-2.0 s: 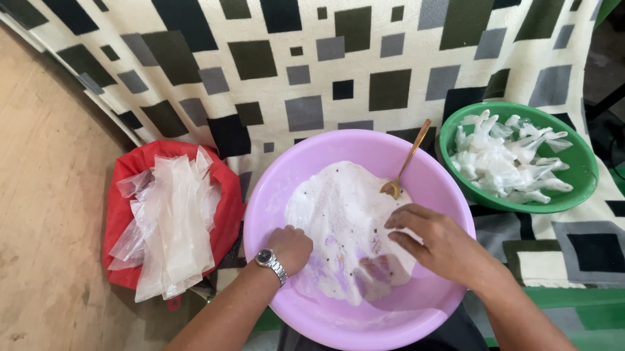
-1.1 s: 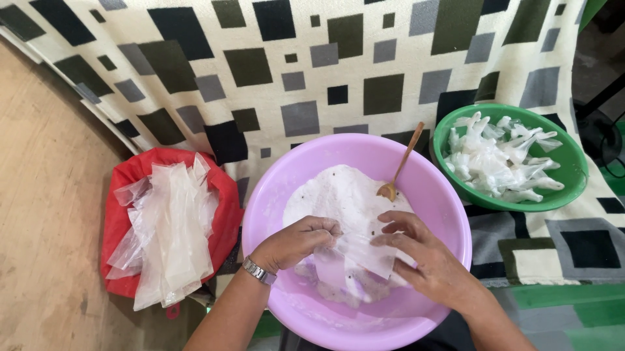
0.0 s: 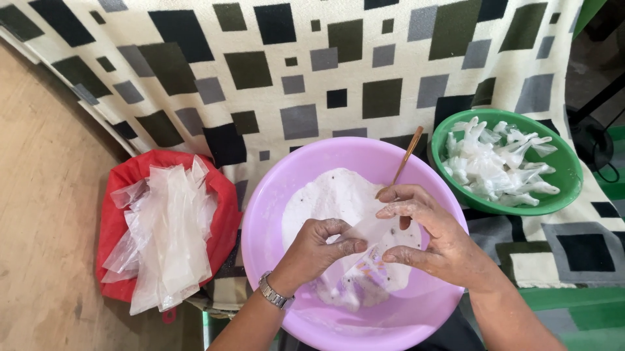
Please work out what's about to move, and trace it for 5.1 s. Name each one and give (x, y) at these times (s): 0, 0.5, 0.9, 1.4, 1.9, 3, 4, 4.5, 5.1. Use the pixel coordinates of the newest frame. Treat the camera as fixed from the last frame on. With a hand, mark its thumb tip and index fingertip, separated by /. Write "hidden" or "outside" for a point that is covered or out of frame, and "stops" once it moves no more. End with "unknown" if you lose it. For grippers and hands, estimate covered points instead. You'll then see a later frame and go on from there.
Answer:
long gold spoon: (402, 166) (402, 166) (402, 166) (402, 166) (402, 166) (360, 160) (402, 157) (391, 147) (398, 154)
narrow clear plastic bag: (363, 234) (360, 234) (353, 231) (350, 226) (349, 237) (328, 225) (337, 224) (327, 220) (326, 222)
left hand: (365, 247)/(364, 247) (371, 242)/(365, 221) (366, 245)/(355, 244) (338, 232)/(343, 228) (368, 252)/(352, 249) (328, 227)/(332, 237) (356, 235)/(350, 217) (355, 225)/(319, 229) (355, 229)/(318, 229)
right hand: (384, 260)/(379, 216) (371, 234)/(378, 230) (361, 266)/(348, 226) (368, 228)/(362, 230) (358, 266)/(345, 252) (384, 134)/(374, 147) (432, 98)/(419, 126) (422, 103)/(412, 116) (444, 115)/(435, 127)

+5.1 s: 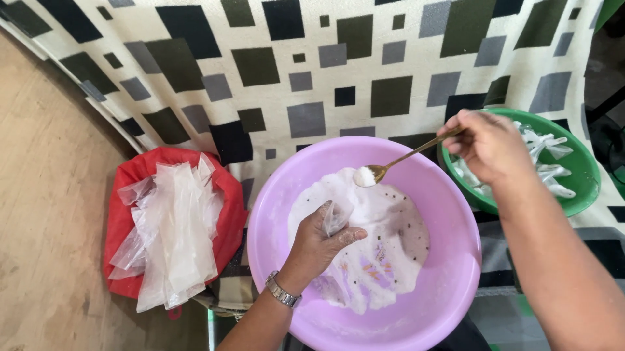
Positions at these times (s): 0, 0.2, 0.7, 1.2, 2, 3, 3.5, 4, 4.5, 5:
long gold spoon: (408, 155) (426, 150) (407, 163) (399, 178) (417, 160) (403, 180) (432, 155) (413, 148) (421, 165) (421, 165)
narrow clear plastic bag: (334, 224) (336, 224) (342, 225) (334, 224) (341, 223) (334, 224) (339, 223) (340, 224) (339, 224) (345, 217)
left hand: (364, 232)/(326, 231) (367, 232)/(336, 232) (373, 236)/(353, 227) (369, 229)/(348, 229) (370, 232)/(355, 224) (360, 226)/(344, 229) (366, 229)/(346, 230) (368, 228)/(339, 235) (371, 228)/(354, 231) (373, 240)/(367, 228)
right hand: (458, 115)/(449, 128) (479, 91)/(469, 112) (434, 100)/(423, 138) (419, 149)/(412, 155) (462, 90)/(446, 120) (439, 145)/(428, 153) (500, 78)/(479, 110) (440, 108)/(433, 121) (383, 184)/(369, 178) (360, 211)/(354, 213)

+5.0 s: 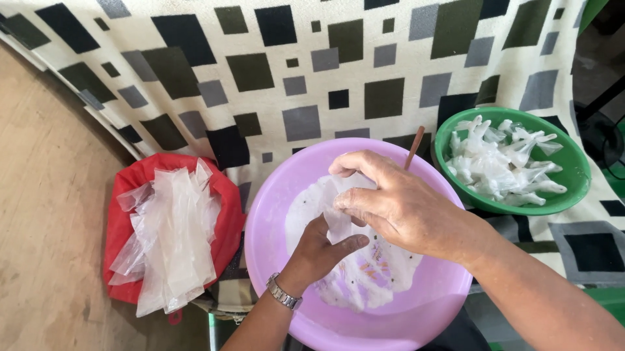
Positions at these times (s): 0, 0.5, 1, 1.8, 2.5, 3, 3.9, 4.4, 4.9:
narrow clear plastic bag: (338, 216) (362, 187) (352, 203) (349, 219) (344, 220) (342, 220) hidden hidden hidden
left hand: (367, 238)/(361, 227) (357, 225)/(355, 246) (330, 204)/(340, 219) (337, 216)/(340, 214) (347, 221)/(344, 224) (342, 221)/(345, 221) (272, 203)/(273, 193) (187, 263)/(176, 229) (130, 202)/(187, 202)
right hand: (350, 209)/(345, 212) (372, 179)/(372, 144) (381, 188)/(384, 183) (356, 220)/(356, 209) (352, 227)/(355, 220) (349, 230)/(347, 220) (451, 199)/(450, 197) (417, 235)/(417, 231) (417, 235)/(419, 231)

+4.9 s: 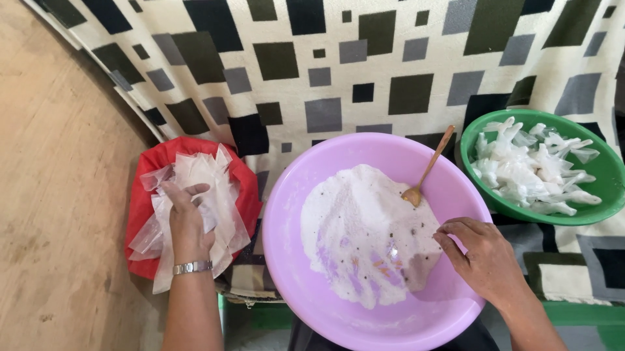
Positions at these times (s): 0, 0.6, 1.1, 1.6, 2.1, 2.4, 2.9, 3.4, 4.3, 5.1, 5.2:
narrow clear plastic bag: (203, 214) (259, 215) (296, 209) (395, 215) (387, 219) (382, 224) (377, 230) (383, 213) (385, 228) (356, 222) (355, 222)
left hand: (157, 182)/(210, 186) (270, 167)/(300, 179) (345, 191)/(347, 183) (393, 231)/(388, 213) (379, 235)/(379, 220) (377, 234)/(380, 217) (393, 245)/(389, 231) (385, 216)/(384, 201) (410, 259)/(390, 243) (371, 219)/(366, 224) (368, 218)/(364, 224)
right hand: (438, 237)/(440, 233) (391, 243)/(388, 238) (373, 213)/(370, 201) (421, 201)/(413, 191) (431, 218)/(410, 214) (412, 226)/(400, 213) (389, 237)/(390, 236) (400, 210)/(386, 198) (391, 243)/(411, 244) (428, 138)/(430, 142) (427, 136)/(427, 147)

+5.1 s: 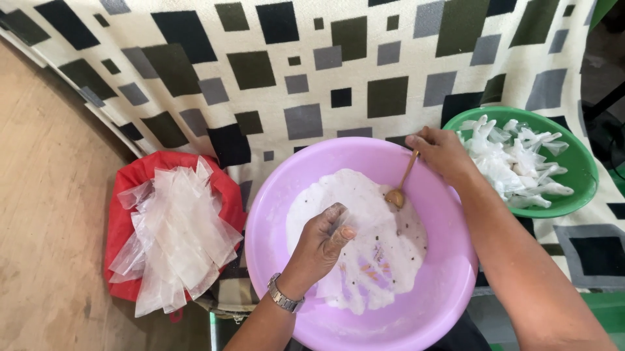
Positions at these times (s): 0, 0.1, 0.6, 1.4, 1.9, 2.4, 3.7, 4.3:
long gold spoon: (406, 174) (407, 173) (392, 170) (426, 156) (394, 174) (398, 158) (394, 154) (394, 173)
narrow clear plastic bag: (341, 229) (340, 229) (337, 225) (343, 223) (341, 225) (333, 216) (340, 220) (334, 221)
left hand: (356, 225)/(352, 230) (352, 224)/(350, 230) (349, 221)/(348, 226) (350, 222)/(348, 225) (368, 226)/(361, 214) (352, 217)/(345, 224) (363, 227)/(352, 220) (363, 223)/(346, 223)
right hand: (408, 141)/(411, 144) (407, 138)/(408, 149) (413, 144)/(403, 151) (458, 110)/(449, 119) (415, 132)/(406, 136) (424, 119)/(418, 128) (413, 103)/(405, 112) (415, 142)/(411, 144)

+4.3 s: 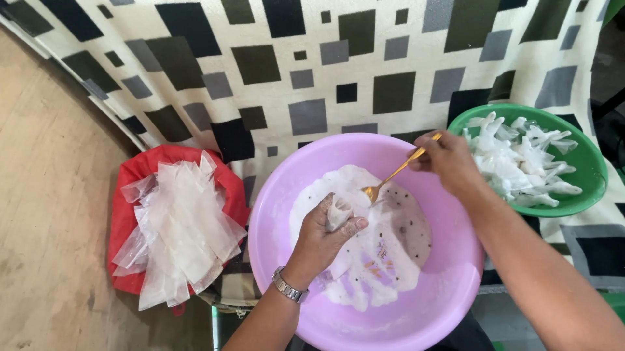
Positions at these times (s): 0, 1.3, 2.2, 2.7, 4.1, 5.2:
long gold spoon: (399, 170) (405, 165) (405, 163) (416, 142) (428, 137) (417, 158)
right hand: (421, 139)/(417, 140) (421, 130)/(417, 134) (443, 130)/(437, 131) (448, 79)/(436, 94) (471, 72)/(459, 86) (353, 215)/(349, 211)

